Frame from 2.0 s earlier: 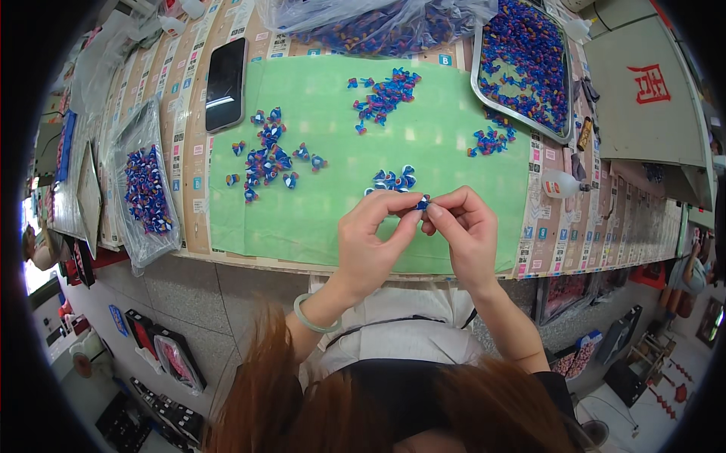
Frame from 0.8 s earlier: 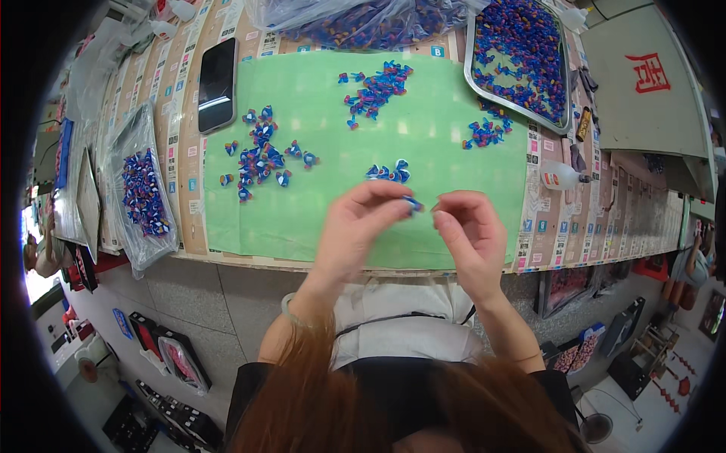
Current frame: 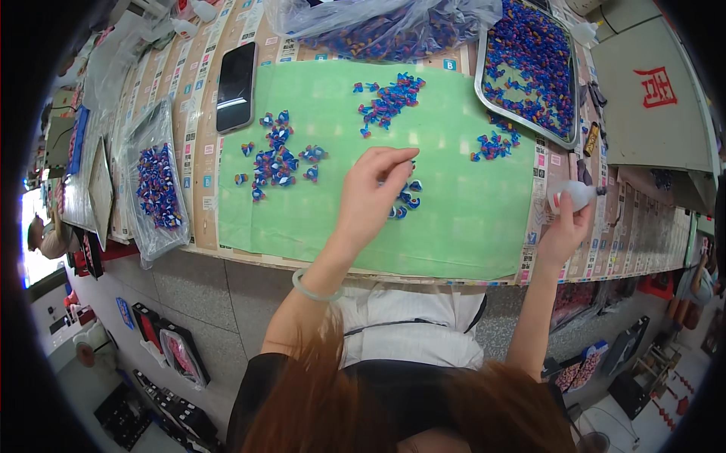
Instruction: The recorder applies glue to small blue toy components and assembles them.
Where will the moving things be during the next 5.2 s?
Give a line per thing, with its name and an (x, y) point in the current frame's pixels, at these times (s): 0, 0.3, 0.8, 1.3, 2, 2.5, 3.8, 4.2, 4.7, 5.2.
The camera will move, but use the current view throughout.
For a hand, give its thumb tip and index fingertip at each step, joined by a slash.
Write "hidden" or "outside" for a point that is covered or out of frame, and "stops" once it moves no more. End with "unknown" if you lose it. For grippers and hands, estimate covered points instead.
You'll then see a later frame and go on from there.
white glue bottle with needle tip: (572, 197) (525, 214) (504, 238) (504, 235) (573, 192) stops
blue and white toy body: hidden (418, 190) (417, 198) (422, 200) (412, 193) (409, 195) (430, 208) (445, 219) stops
small blue and orange toy piece: hidden hidden hidden hidden hidden (480, 158) (435, 205) (451, 221) stops
left hand: (407, 169)/(413, 156) (406, 193)/(417, 176) (405, 196)/(415, 187) (410, 197)/(420, 190) (395, 192)/(405, 183) (395, 193)/(403, 185) (429, 217)/(432, 197) (436, 225)/(442, 206) stops
right hand: (569, 193)/(576, 187) (525, 225)/(528, 201) (493, 254)/(523, 230) (488, 249)/(517, 228) (569, 196)/(584, 195) (478, 160)/(483, 154) (446, 210)/(446, 210) (459, 224)/(457, 216) (465, 221)/(458, 215) (460, 233)/(463, 219)

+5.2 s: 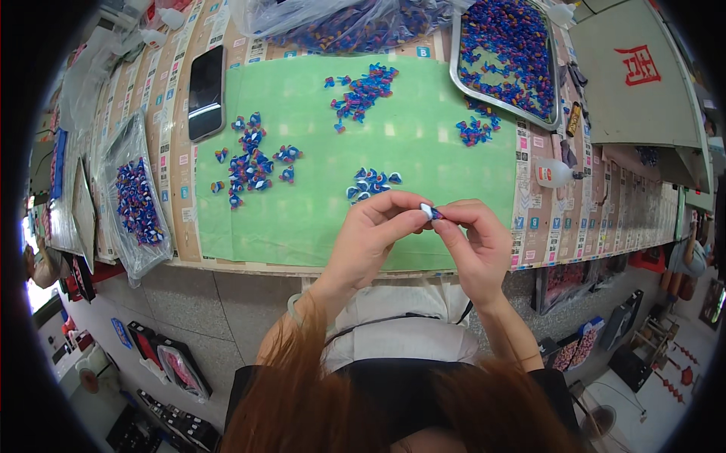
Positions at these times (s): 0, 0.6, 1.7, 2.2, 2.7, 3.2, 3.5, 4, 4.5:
white glue bottle with needle tip: (554, 173) (551, 176) (480, 215) (533, 190) (541, 173) stops
blue and white toy body: (429, 212) (395, 190) (395, 196) (382, 191) (311, 174) (319, 181) (346, 172) (389, 192) (396, 197)
small blue and orange toy piece: (437, 214) (405, 188) (403, 197) (390, 195) (320, 173) (327, 180) (352, 170) hidden hidden
small blue and orange toy piece: hidden hidden hidden hidden hidden (341, 124) (371, 175) (396, 189) (402, 192)
left hand: (416, 217)/(424, 203) (378, 190)/(389, 177) (380, 193)/(394, 184) (366, 189)/(378, 179) (298, 178)/(305, 165) (304, 184)/(313, 171) (329, 179)/(337, 163) (377, 197)/(381, 183) (388, 210)/(388, 190)
right hand: (441, 225)/(444, 211) (547, 175)/(556, 164) (470, 229)/(493, 207) (535, 196)/(540, 187) (545, 184)/(562, 182) (345, 128)/(344, 117) (380, 171)/(375, 166) (407, 193)/(406, 188) (411, 198)/(413, 199)

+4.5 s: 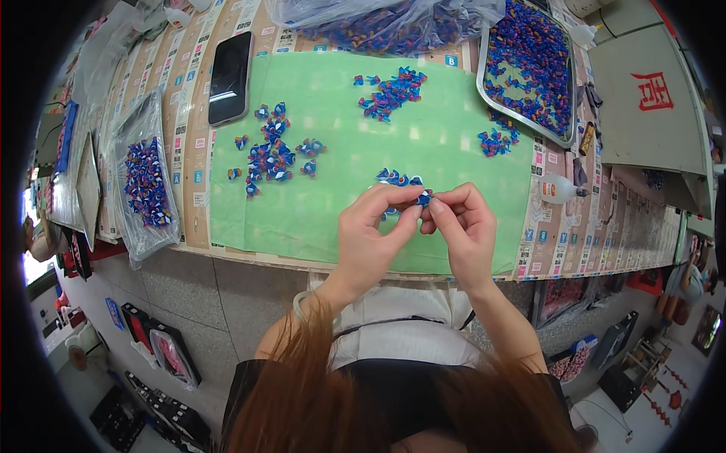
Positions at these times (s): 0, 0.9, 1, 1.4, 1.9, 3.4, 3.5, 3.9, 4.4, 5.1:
white glue bottle with needle tip: (558, 189) (558, 189) (558, 189) (558, 189) (559, 189) (510, 237) (506, 235) (561, 185) (564, 178) (564, 178)
blue and white toy body: (423, 199) (431, 209) (431, 209) (358, 169) (325, 146) stops
small blue and orange toy piece: (429, 195) (439, 209) (439, 210) hidden hidden hidden hidden hidden hidden hidden
blue and white toy body: hidden hidden hidden hidden hidden hidden hidden (411, 189) (415, 190) (438, 203)
small blue and orange toy piece: hidden hidden hidden hidden hidden hidden hidden hidden (518, 142) (445, 204)
left hand: (413, 211)/(416, 192) (414, 204)/(425, 193) (414, 203)/(428, 197) (361, 178)/(361, 168) (385, 181)/(391, 168) unknown
right hand: (438, 201)/(439, 203) (454, 204)/(450, 209) (452, 204)/(450, 210) (488, 208)/(489, 200) (554, 191)/(569, 186) (485, 251)/(518, 229) (486, 249)/(519, 227) (563, 190)/(576, 186) (526, 148)/(527, 150) (456, 213)/(452, 203)

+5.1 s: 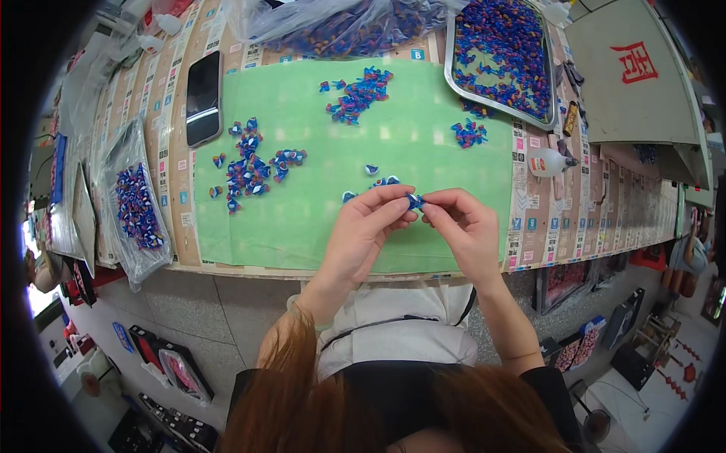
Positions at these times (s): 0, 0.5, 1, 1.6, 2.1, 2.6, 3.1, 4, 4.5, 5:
blue and white toy body: (412, 202) (410, 200) (410, 198) (414, 205) (415, 205) (411, 203) (410, 209) (415, 210) (418, 217) (418, 218)
small blue and orange toy piece: (420, 202) (416, 201) (417, 199) (417, 199) (418, 200) (417, 197) (415, 205) (425, 212) (426, 221) (425, 221)
left hand: (400, 203)/(410, 190) (400, 201)/(408, 186) (399, 202)/(405, 187) (405, 208)/(410, 190) (405, 209)/(411, 192) (409, 211)/(411, 187) (411, 216)/(415, 194) (404, 216)/(413, 197) (407, 219)/(417, 207) (409, 219)/(417, 212)
right hand: (432, 210)/(427, 200) (426, 208)/(424, 201) (427, 204)/(425, 198) (428, 205)/(427, 202) (429, 206)/(430, 204) (430, 203)/(428, 203) (430, 206)/(426, 209) (429, 222)/(428, 211) (429, 229)/(431, 224) (429, 228)/(431, 222)

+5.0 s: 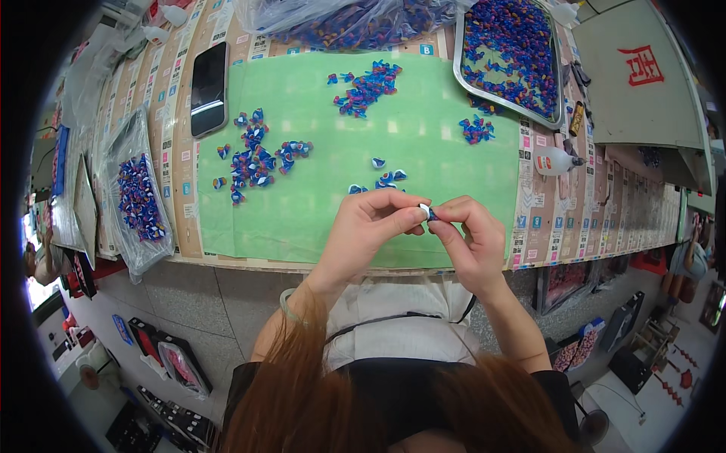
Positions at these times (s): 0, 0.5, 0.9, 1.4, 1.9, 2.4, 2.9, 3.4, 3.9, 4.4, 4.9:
white glue bottle with needle tip: (554, 161) (554, 161) (554, 161) (554, 161) (555, 166) (500, 211) (488, 208) (537, 193) (543, 171) (516, 180) (516, 180)
blue and white toy body: (425, 212) (426, 204) (432, 204) (415, 199) (395, 188) (404, 189) (406, 191) (401, 187) (342, 171) (338, 174) (376, 178)
small blue and orange toy piece: (432, 215) (436, 206) (439, 207) (425, 200) (404, 187) (415, 189) (415, 192) (412, 189) (352, 169) (347, 173) hidden
left hand: (417, 213)/(425, 205) (417, 212)/(426, 195) (424, 212)/(432, 187) (402, 194)/(412, 185) (383, 187)/(395, 174) (392, 188)/(404, 177) (395, 189)/(405, 179) (387, 185)/(399, 175) (330, 172)/(340, 159) (322, 178)/(333, 164) (364, 180)/(374, 166)
right hand: (436, 222)/(438, 217) (439, 217)/(442, 205) (443, 219)/(448, 208) (571, 188)/(596, 185) (554, 171)/(556, 160) (496, 222)/(513, 194) (476, 223)/(503, 203) (538, 200)/(544, 189) (544, 172)/(569, 167) (358, 116)/(365, 109) (431, 167)/(421, 160)

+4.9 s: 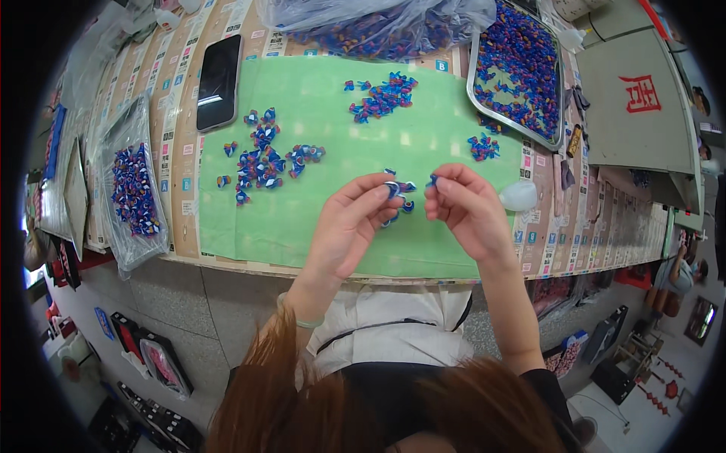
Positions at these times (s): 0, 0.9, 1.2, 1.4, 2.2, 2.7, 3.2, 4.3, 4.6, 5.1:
white glue bottle with needle tip: (518, 196) (518, 196) (518, 196) (518, 196) (518, 196) (520, 193) (546, 200) (516, 222) (518, 238) (506, 242)
blue and white toy body: (391, 189) (433, 212) (431, 212) (432, 211) (438, 224) (406, 201) (312, 169) stops
small blue and orange toy piece: (433, 180) (433, 207) (433, 207) (434, 206) (439, 224) hidden hidden hidden hidden hidden
blue and white toy body: (389, 172) (389, 172) (389, 172) (389, 172) (389, 172) (389, 172) hidden (418, 204) (425, 207) (424, 208)
left hand: (380, 190)/(389, 177) (417, 216)/(423, 204) (416, 223)/(423, 202) (417, 222)/(425, 203) (418, 220)/(429, 206) (386, 196)/(389, 189) (387, 177)/(381, 165) (409, 202)/(419, 188) (412, 210)/(422, 191) (413, 210)/(422, 196)
right hand: (446, 182)/(436, 174) (437, 218)/(438, 216) (439, 217)/(441, 216) (437, 220)/(441, 215) (454, 224)/(448, 219) (529, 213)/(526, 181) (540, 206)/(553, 185) (520, 233)/(521, 204) (507, 249)/(530, 224) (491, 249)/(516, 232)

